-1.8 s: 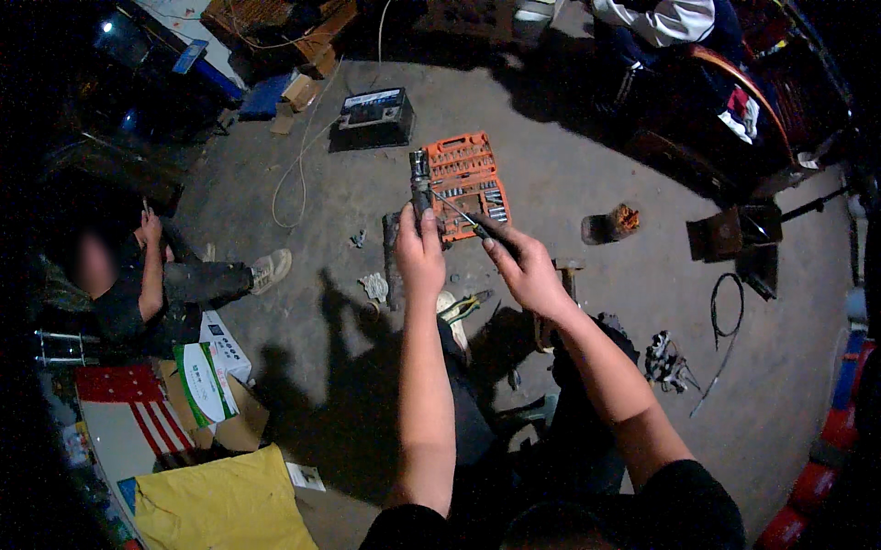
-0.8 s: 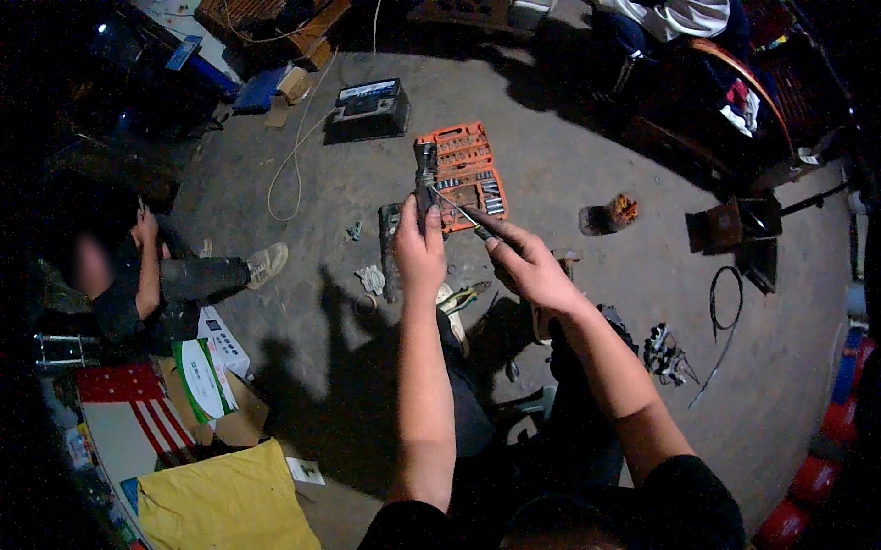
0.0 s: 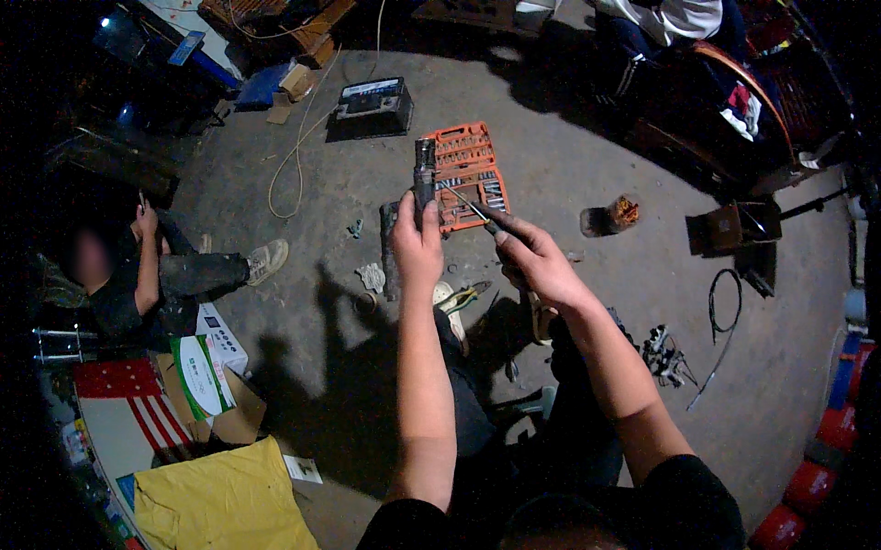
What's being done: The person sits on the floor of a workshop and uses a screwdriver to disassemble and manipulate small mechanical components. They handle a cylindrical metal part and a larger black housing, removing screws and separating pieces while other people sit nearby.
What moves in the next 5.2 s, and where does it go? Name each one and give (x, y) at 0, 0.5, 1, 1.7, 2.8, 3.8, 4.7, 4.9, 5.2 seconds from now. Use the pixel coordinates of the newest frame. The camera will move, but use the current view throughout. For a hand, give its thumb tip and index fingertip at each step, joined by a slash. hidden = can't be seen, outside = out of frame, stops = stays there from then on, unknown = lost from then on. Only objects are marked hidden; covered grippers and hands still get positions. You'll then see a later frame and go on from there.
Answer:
black and silver cylindrical metal part: (424, 176) (431, 174) (435, 175) (435, 177) (406, 190) (415, 186) stops
screwdriver with black and yellow handle: (490, 224) (491, 221) (495, 218) (491, 220) (470, 222) (475, 227) (484, 217) stops
left hand: (431, 203)/(425, 195) (439, 200)/(433, 194) (440, 199)/(433, 194) (442, 201)/(439, 197) (414, 198)/(417, 197) (419, 197)/(425, 203) (430, 191)/(429, 196) (430, 196)/(426, 198) (440, 195)/(430, 192)
right hand: (499, 237)/(485, 215) (499, 238)/(488, 217) (503, 231)/(492, 211) (500, 234)/(494, 211) (476, 229)/(471, 214) (480, 235)/(476, 224) (489, 227)/(481, 222) stops

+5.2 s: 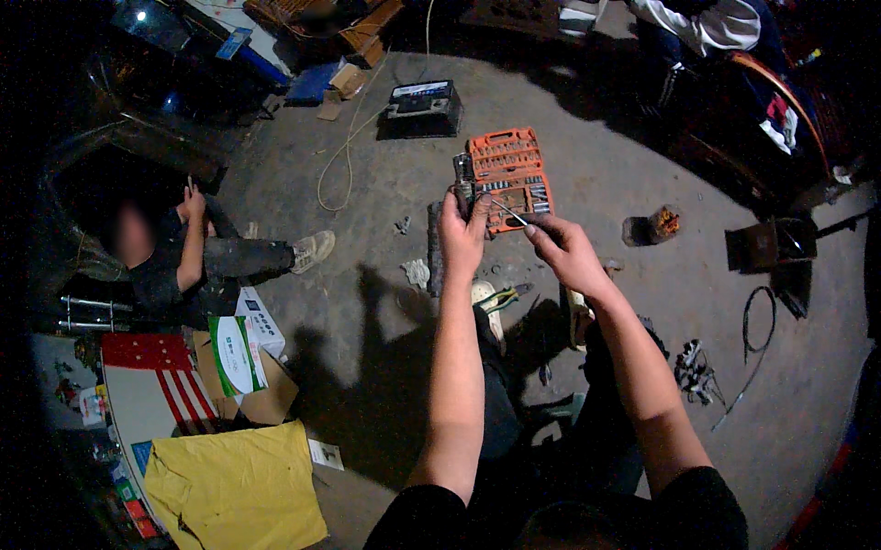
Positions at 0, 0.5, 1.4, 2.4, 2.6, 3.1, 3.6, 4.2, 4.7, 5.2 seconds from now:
black and silver cylindrical metal part: (464, 184) (468, 190) (463, 190) (470, 191) (471, 193) (453, 195) (458, 194) (459, 197) (456, 197) (440, 211)
screwdriver with black and yellow handle: (524, 224) (522, 230) (523, 234) (512, 230) (508, 231) (512, 232) (508, 233) (496, 241) (492, 240) (486, 247)
left hand: (487, 196)/(477, 193) (484, 202)/(477, 196) (487, 201)/(472, 192) (496, 204)/(486, 201) (490, 201)/(487, 201) (486, 205)/(464, 181) (487, 205)/(463, 181) (479, 204)/(462, 196) (470, 203)/(448, 195) (436, 218)/(440, 200)
right hand: (531, 232)/(523, 224) (526, 239)/(520, 230) (525, 240)/(522, 229) (521, 255)/(519, 224) (516, 250)/(513, 220) (519, 247)/(512, 230) (519, 249)/(511, 227) (508, 265)/(498, 231) (512, 266)/(496, 232) (493, 263)/(490, 241)

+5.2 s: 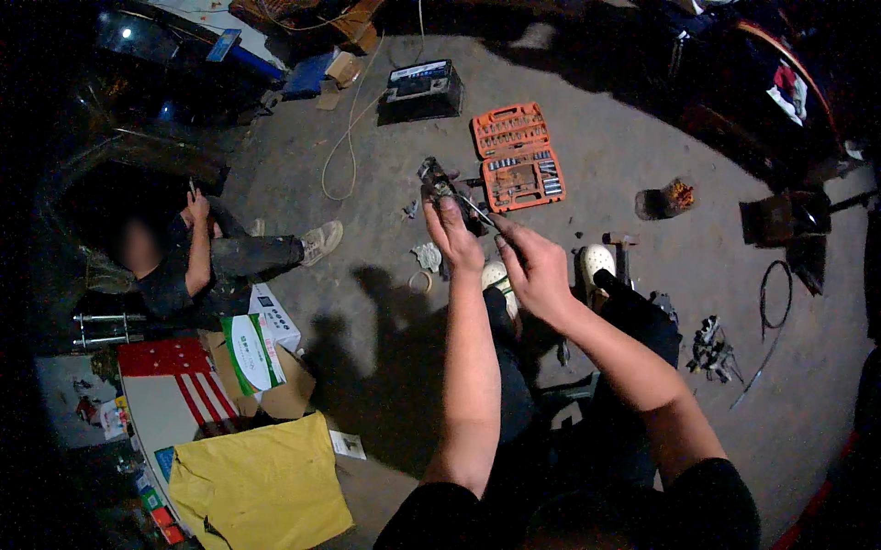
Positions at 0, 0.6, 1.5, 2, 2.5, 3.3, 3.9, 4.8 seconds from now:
black and silver cylindrical metal part: (445, 192) (448, 191) (457, 194) (463, 194) (470, 198) (493, 208) (486, 200) (493, 203)
screwdriver with black and yellow handle: (496, 228) (505, 226) (514, 216) (518, 208) (526, 205) (544, 217) stops
left hand: (441, 200)/(445, 181) (445, 196)/(447, 172) (432, 186)/(453, 173) (438, 180)/(475, 172) (448, 183)/(478, 187) (483, 186)/(501, 197) (474, 178)/(488, 189) (480, 180)/(499, 188)
right hand: (504, 245)/(500, 221) (511, 236)/(508, 218) (517, 227)/(514, 217) (526, 222)/(522, 216) (534, 217)/(530, 212) (548, 223)/(545, 214) (544, 214)/(541, 203) (547, 223)/(541, 210)

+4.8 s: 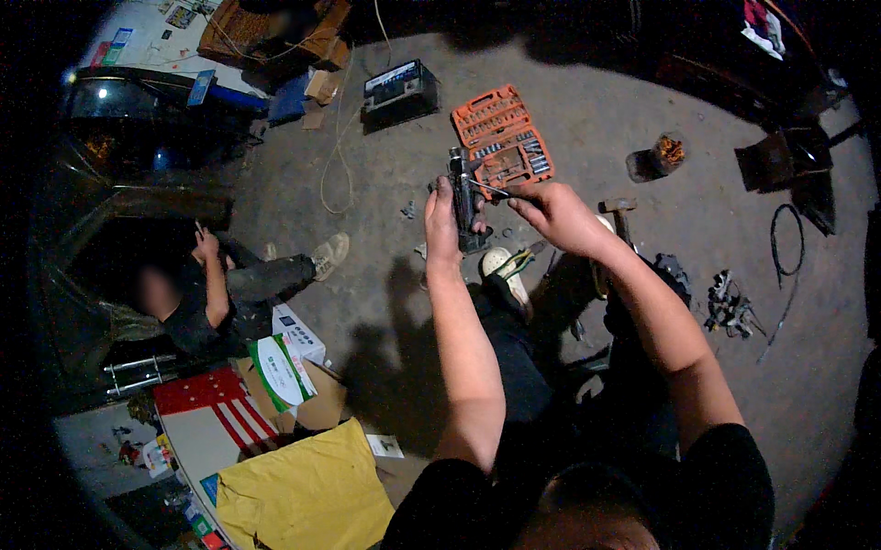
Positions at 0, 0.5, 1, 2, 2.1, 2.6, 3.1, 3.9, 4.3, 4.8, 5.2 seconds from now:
black and silver cylindrical metal part: (463, 197) (466, 180) (451, 177) (464, 178) (463, 179) (454, 180) (444, 183) (451, 171) (457, 197) (447, 269) (457, 337)
screwdriver with black and yellow handle: (509, 195) (506, 194) (502, 191) (511, 202) (510, 205) (497, 208) (480, 207) (502, 193) (511, 201) (542, 273) (551, 294)
left hand: (445, 178)/(467, 181) (490, 183)/(482, 174) (479, 181)/(464, 177) (489, 185)/(467, 169) (489, 186)/(468, 173) (477, 182)/(467, 177) (459, 181)/(461, 181) (464, 174)/(460, 169) (439, 186)/(451, 183) (428, 261)/(444, 255) (435, 326)/(451, 325)
right hand: (516, 206)/(510, 195) (512, 204)/(508, 189) (515, 201)/(513, 192) (518, 212)/(509, 193) (517, 217)/(509, 197) (511, 224)/(501, 200) (500, 222)/(484, 193) (502, 204)/(505, 186) (514, 220)/(511, 182) (537, 267)/(539, 247) (568, 350)/(573, 343)

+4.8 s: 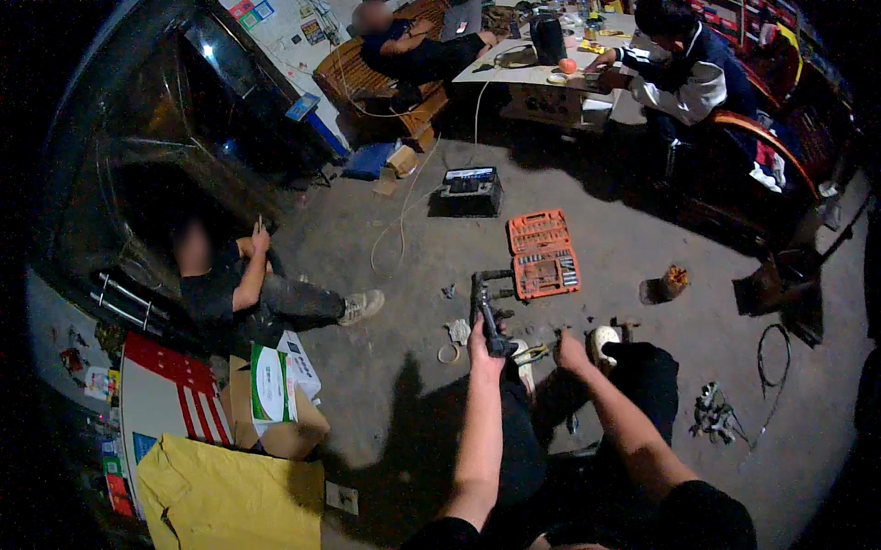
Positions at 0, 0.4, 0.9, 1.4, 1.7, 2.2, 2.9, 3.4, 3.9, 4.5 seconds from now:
black and silver cylindrical metal part: (490, 324) (486, 378) (494, 427) (534, 449) (534, 453) (529, 452) (519, 470) (550, 487) (612, 356) (669, 334)
screwdriver with black and yellow handle: (560, 355) (561, 378) (561, 378) (561, 378) (561, 378) (561, 378) (561, 378) (561, 378) (561, 378) hidden
left hand: (478, 313)/(491, 313) (471, 362)/(485, 365) (479, 411)/(488, 407) (530, 454)/(537, 434) (530, 460)/(527, 441) (519, 442)/(514, 429) (499, 475)/(492, 463) (555, 510)/(553, 498) (500, 344)/(496, 337) (478, 353)/(466, 351)
right hand: (556, 351)/(562, 336) (562, 436)/(568, 432) (542, 416)/(543, 413) (539, 483)/(539, 450) (533, 486)/(538, 448) (530, 477)/(540, 447) (544, 459)/(552, 443) (554, 491)/(564, 468) (640, 341)/(635, 353) (665, 338)/(672, 343)

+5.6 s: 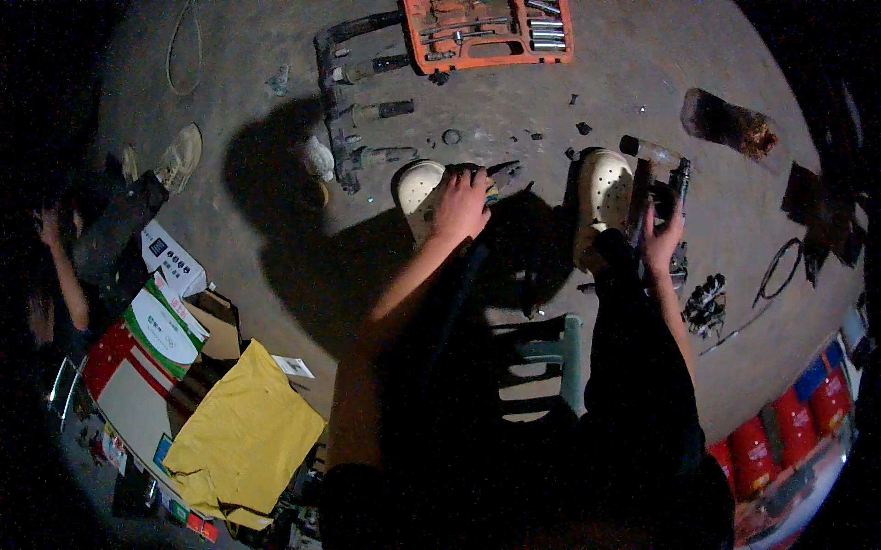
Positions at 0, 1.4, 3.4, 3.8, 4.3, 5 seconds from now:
long black housing with four tubes: (344, 104) (341, 100) (296, 149) (181, 167) (627, 113) (586, 77)
left hand: (487, 210)/(480, 171) (354, 162)/(324, 167) (322, 207)/(335, 202) (281, 452)/(260, 353) (480, 435)/(403, 351) (489, 357)/(421, 301)
right hand: (649, 202)/(663, 187) (580, 204)/(584, 193) (429, 288)/(431, 251) (399, 446)/(434, 385) (448, 420)/(509, 373) (483, 386)/(509, 369)

